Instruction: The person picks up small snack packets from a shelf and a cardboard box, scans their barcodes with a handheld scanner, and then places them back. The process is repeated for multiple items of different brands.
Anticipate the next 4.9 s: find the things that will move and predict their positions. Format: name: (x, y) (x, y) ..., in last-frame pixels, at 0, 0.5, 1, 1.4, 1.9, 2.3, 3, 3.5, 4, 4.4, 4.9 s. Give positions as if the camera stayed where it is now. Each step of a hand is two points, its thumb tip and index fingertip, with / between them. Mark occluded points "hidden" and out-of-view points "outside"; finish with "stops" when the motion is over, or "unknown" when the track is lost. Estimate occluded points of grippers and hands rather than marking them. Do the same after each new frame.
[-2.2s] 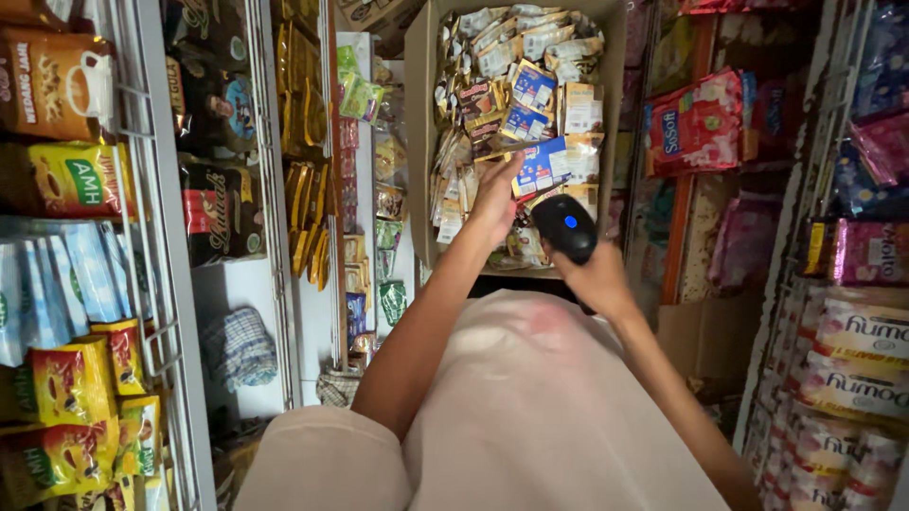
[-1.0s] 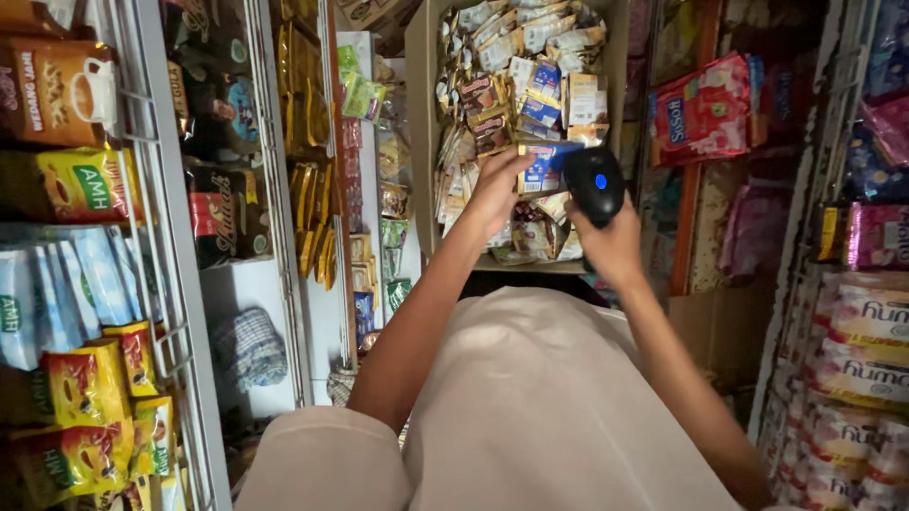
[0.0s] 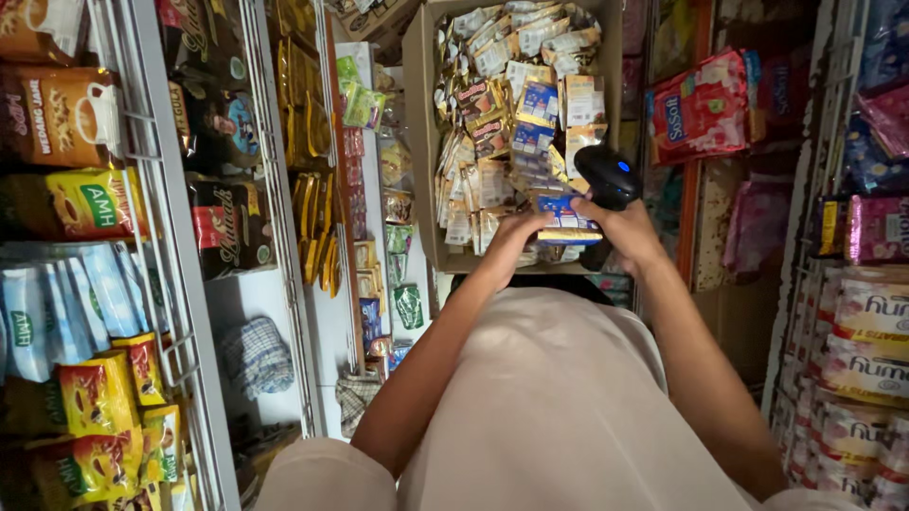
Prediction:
black handheld barcode scanner: (606, 182) (590, 194) (606, 213) (604, 156) (602, 172) (571, 233) (598, 204) (580, 239) (579, 244) (632, 198) (608, 169)
blue and gold Good Day sachet strip: (565, 220) (546, 176) (552, 176) (552, 203) (547, 185) (550, 171) (548, 182) (560, 175) (568, 180) (564, 195) (549, 212)
left hand: (548, 215)/(559, 216) (534, 169)/(548, 166) (545, 176)/(554, 170) (552, 230)/(555, 212) (537, 179)/(553, 179) (534, 174)/(548, 178) (527, 178)/(548, 180) (533, 181)/(554, 182) (543, 182)/(558, 185) (549, 213)/(560, 205) (538, 242)/(550, 218)
right hand: (574, 203)/(583, 194) (570, 221)/(585, 194) (582, 238)/(586, 220) (573, 191)/(584, 176) (582, 203)/(595, 175) (566, 259)/(578, 234) (588, 240)/(593, 229) (565, 269)/(577, 241) (562, 270)/(575, 253) (606, 203)/(607, 203) (582, 182)/(583, 178)

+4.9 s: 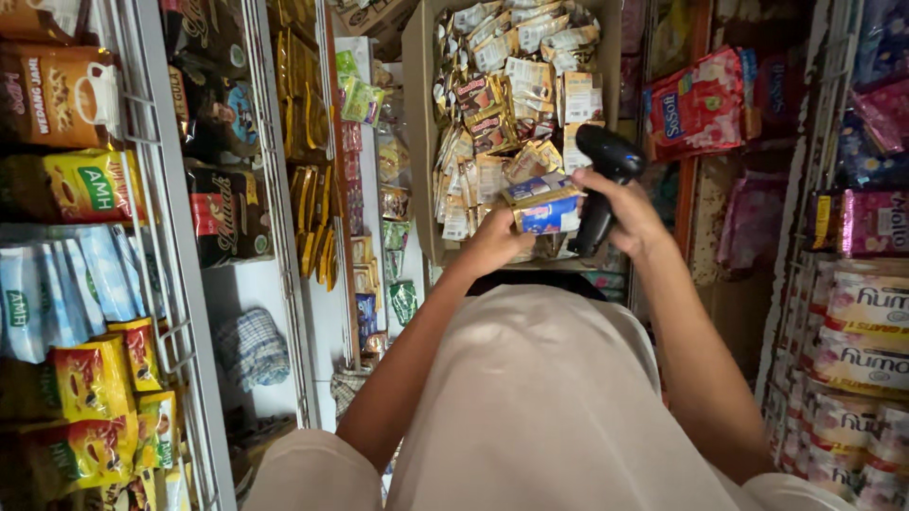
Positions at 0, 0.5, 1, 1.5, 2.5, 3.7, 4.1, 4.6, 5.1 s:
black handheld barcode scanner: (606, 163) (603, 166) (586, 228) (635, 185) (577, 240) (591, 216) (608, 209) (613, 170) (582, 219)
blue and gold Good Day sachet strip: (547, 206) (548, 198) (556, 160) (558, 189) (548, 170) (557, 163) (558, 158) (554, 172) (552, 145)
left hand: (536, 236)/(548, 212) (529, 176)/(545, 178) (524, 147)/(542, 143) (541, 165)/(557, 169) (532, 149)/(551, 148) (539, 155)/(559, 152) (550, 166)/(560, 164) (537, 170)/(553, 173) (523, 154)/(540, 158)
right hand: (580, 177)/(581, 172) (568, 201)/(579, 181) (567, 252)/(574, 229) (602, 201)/(608, 187) (559, 268)/(568, 240) (577, 244)/(586, 209) (582, 238)/(587, 218) (584, 202)/(592, 182) (566, 253)/(572, 217)

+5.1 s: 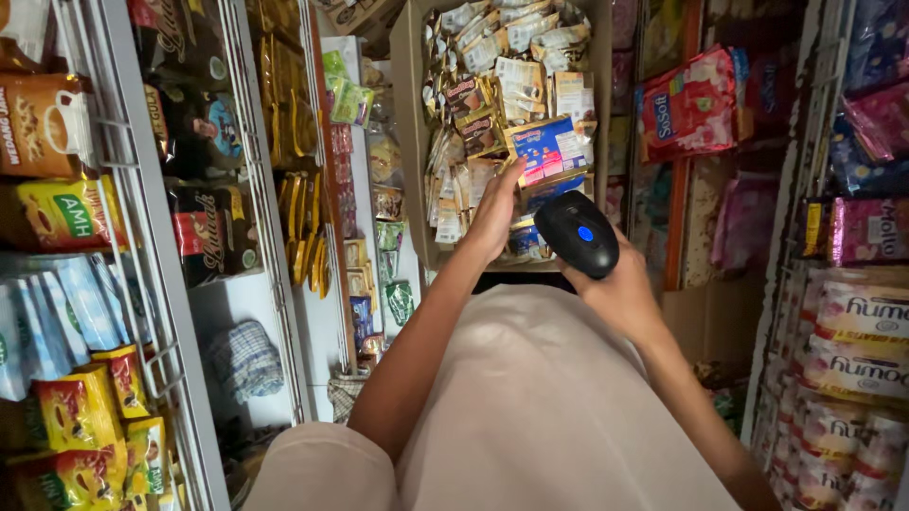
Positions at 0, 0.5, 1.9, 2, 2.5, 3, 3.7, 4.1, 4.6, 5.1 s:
black handheld barcode scanner: (577, 234) (589, 227) (524, 110) stops
blue and gold Good Day sachet strip: (548, 153) (539, 158) (498, 192) (503, 186) (535, 195) (554, 186) (593, 218) (588, 204) (613, 220) (619, 203)
left hand: (520, 162)/(536, 165) (508, 162)/(529, 161) (464, 175)/(476, 168) (472, 163)/(484, 155) (501, 160)/(516, 157) (519, 187)/(516, 149) (541, 199)/(517, 167) (584, 226)/(541, 149) (531, 197)/(534, 132) (577, 183)/(586, 185)
right hand: (561, 264)/(568, 228) (578, 261)/(577, 223) (539, 195)/(525, 172) (524, 221)/(518, 190) (543, 215)/(538, 203) (557, 187)/(552, 176) (603, 209)/(591, 193) (581, 176)/(596, 152) (612, 201)/(602, 181) (623, 173)/(621, 168)

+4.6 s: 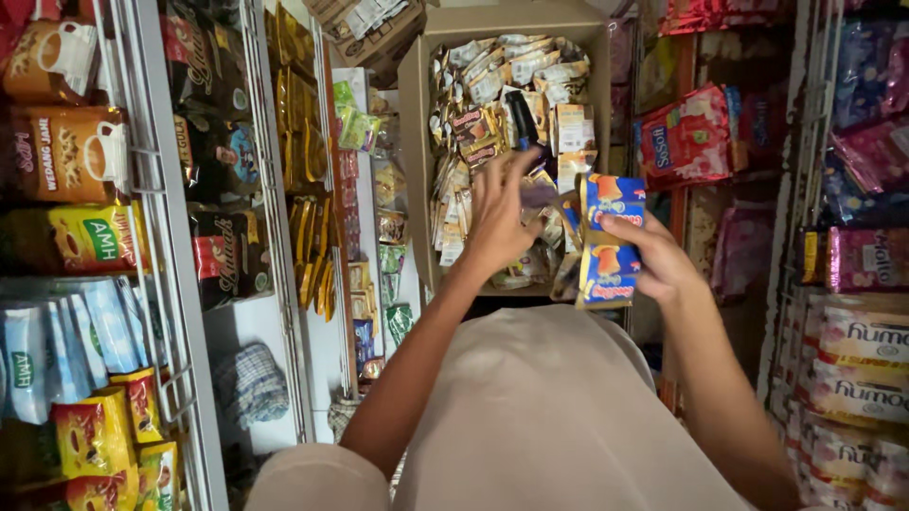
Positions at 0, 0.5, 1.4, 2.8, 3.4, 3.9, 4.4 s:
blue and gold Good Day sachet strip: (608, 238) (614, 222) (599, 194) (510, 223) (334, 333) (238, 281) outside
left hand: (527, 218)/(529, 156) (572, 204)/(580, 205) (549, 189)/(557, 167) (495, 262)/(427, 236) (318, 358)/(267, 281) (155, 248)/(133, 239) outside
right hand: (606, 221)/(596, 201) (616, 194)/(613, 189) (597, 176)/(614, 154) (524, 194)/(509, 180) (400, 321)/(381, 273) (249, 273)/(238, 227) outside

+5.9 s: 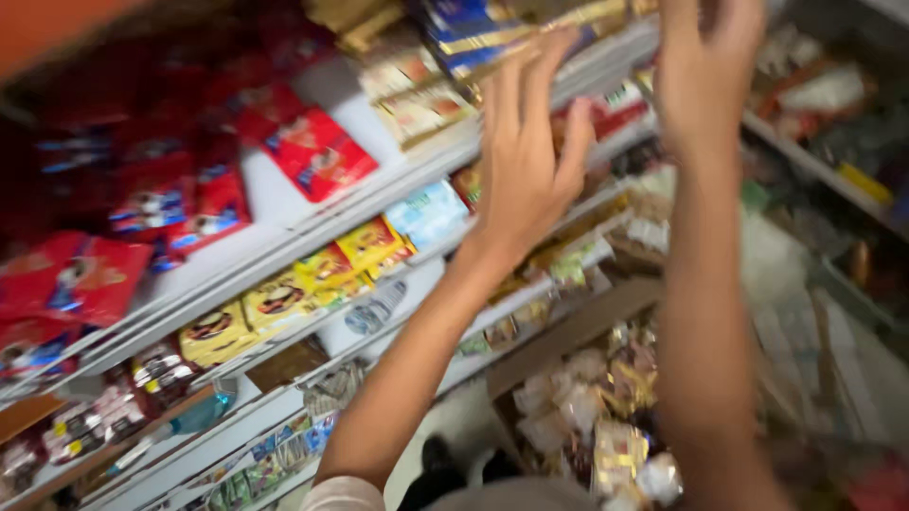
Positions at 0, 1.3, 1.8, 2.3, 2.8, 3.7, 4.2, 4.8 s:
black handheld barcode scanner: (678, 402) (678, 402) (685, 385) (660, 421) (653, 442) (665, 508) (724, 490) (732, 496)
brown and gold sachet strip: (629, 380) (629, 380) (629, 380) (629, 380) (629, 380) (669, 349) (677, 401) (659, 421)
left hand: (573, 109)/(553, 54) (615, 384)/(618, 388) (623, 407)/(625, 394) (673, 436)/(689, 396) (656, 379)/(649, 381) (662, 366)/(683, 361) (682, 445)/(687, 440) (670, 450)/(673, 443)

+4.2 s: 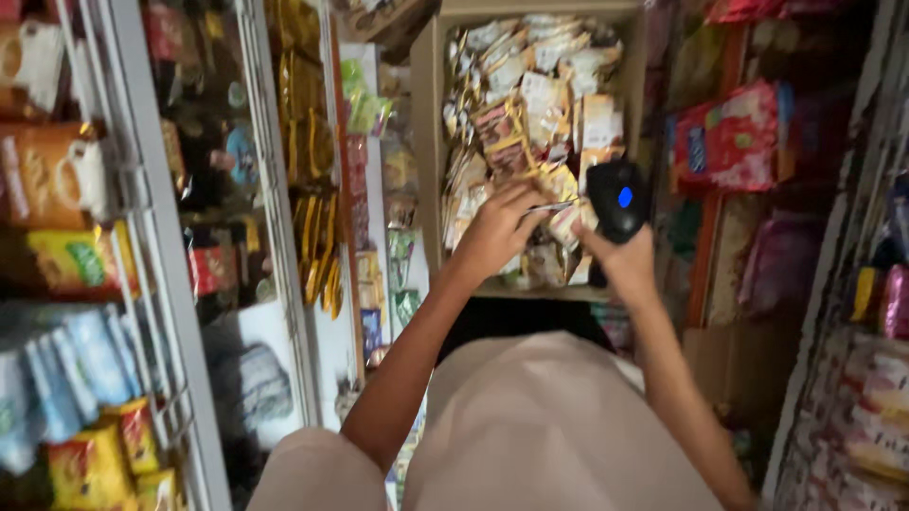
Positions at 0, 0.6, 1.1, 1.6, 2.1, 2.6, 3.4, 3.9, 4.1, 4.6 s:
black handheld barcode scanner: (616, 202) (615, 220) (599, 291) (613, 256) (652, 230) (601, 289) (594, 302) (607, 274) (639, 264) (598, 284)
brown and gold sachet strip: (520, 173) (517, 222) (523, 218) (537, 248) (562, 232) (536, 228) (525, 235) (535, 261) (551, 262) (524, 234)
left hand: (543, 215)/(543, 205) (537, 231)/(536, 221) (536, 222)/(535, 212) (523, 219)/(538, 232) (557, 259)/(556, 235) (539, 246)/(528, 204) (523, 236)/(521, 209) (539, 255)/(514, 210) (550, 290)/(552, 249) (533, 246)/(532, 224)
right hand: (574, 233)/(586, 210) (574, 249)/(581, 233) (566, 316)/(574, 302) (575, 282)/(584, 265) (607, 247)/(611, 231) (574, 314)/(579, 303) (568, 324)/(582, 288) (567, 296)/(578, 268) (595, 274)/(605, 259) (577, 311)/(586, 286)

